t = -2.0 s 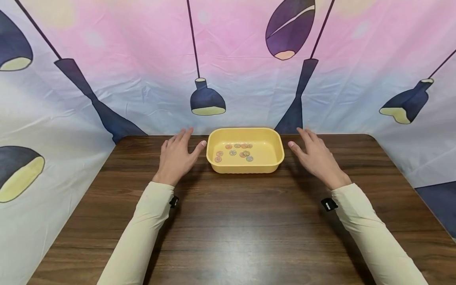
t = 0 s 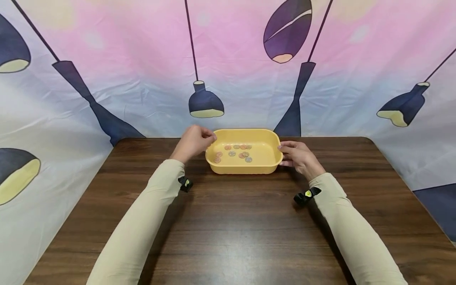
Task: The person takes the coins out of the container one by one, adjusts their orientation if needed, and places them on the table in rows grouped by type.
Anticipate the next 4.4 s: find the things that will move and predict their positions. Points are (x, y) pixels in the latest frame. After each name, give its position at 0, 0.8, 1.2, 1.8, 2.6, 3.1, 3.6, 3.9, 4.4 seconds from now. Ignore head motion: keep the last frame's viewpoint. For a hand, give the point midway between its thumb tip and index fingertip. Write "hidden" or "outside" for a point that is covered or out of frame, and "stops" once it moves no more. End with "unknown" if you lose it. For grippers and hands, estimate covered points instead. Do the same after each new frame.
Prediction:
copper coin: (219, 154) hidden hidden hidden (241, 156) (238, 156) (237, 152) (231, 152) (217, 160)
left hand: (210, 139) (220, 154) (226, 152) (228, 158) (228, 159) (231, 159) (227, 152) (222, 152) (207, 161)

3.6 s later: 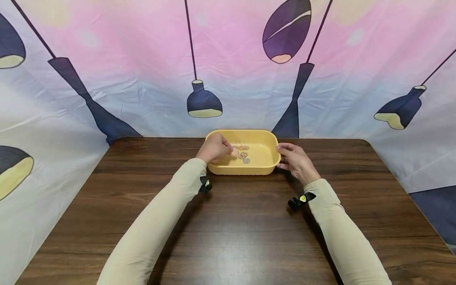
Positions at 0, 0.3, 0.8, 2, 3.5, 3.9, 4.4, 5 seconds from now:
copper coin: (234, 152) (229, 152) (215, 160) (210, 186) stops
left hand: (225, 152) (220, 152) (205, 161) (200, 186) (207, 156) (223, 140) (227, 145) (228, 151)

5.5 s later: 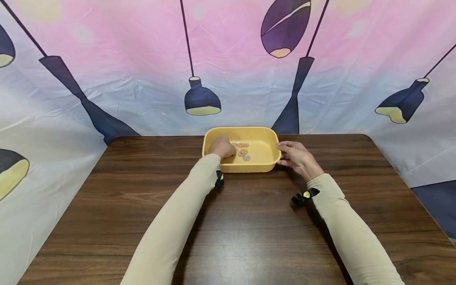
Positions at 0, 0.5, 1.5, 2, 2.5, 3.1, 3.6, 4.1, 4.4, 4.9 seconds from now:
silver coin: hidden hidden hidden hidden hidden (237, 154) (237, 157) (233, 153) (231, 149) (218, 156)
left hand: (226, 151) (227, 150) (227, 157) (223, 155) (224, 155) (227, 156) (229, 160) (227, 154) (223, 148) (209, 156)

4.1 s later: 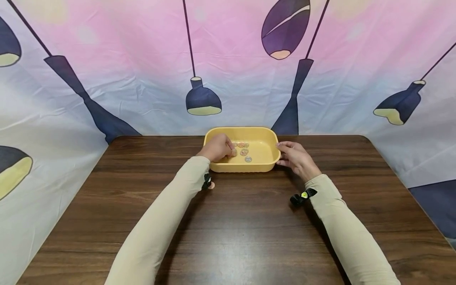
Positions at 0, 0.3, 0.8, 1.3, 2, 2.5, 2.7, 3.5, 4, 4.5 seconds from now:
silver coin: (234, 152) (232, 148) (219, 155) (209, 171) (205, 201) (208, 203) stops
left hand: (228, 153) (224, 148) (210, 155) (200, 171) (197, 198) (198, 201) (199, 201) (197, 201) (204, 185) (215, 150)

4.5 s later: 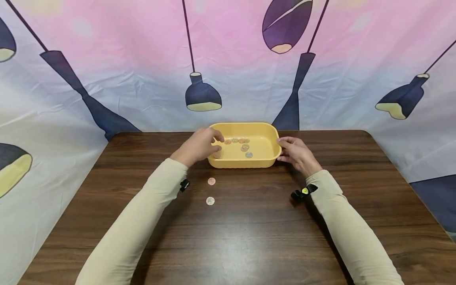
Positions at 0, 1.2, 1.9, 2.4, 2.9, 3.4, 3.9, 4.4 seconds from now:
copper coin: hidden hidden (236, 153) (238, 151) (235, 149) (229, 142) (220, 158) (227, 173)
left hand: (215, 146) (228, 154) (228, 154) (232, 154) (230, 149) (219, 142) (209, 158) (217, 175)

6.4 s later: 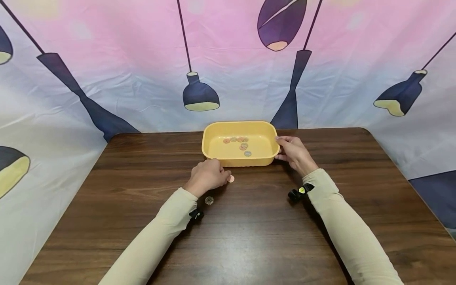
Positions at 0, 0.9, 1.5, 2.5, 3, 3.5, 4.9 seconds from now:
silver coin: (247, 154) (247, 154) (248, 153) (246, 150) (245, 145) (241, 153) (229, 196)
left hand: (220, 179) (238, 145) (243, 153) (241, 151) (237, 144) (232, 152) (222, 192)

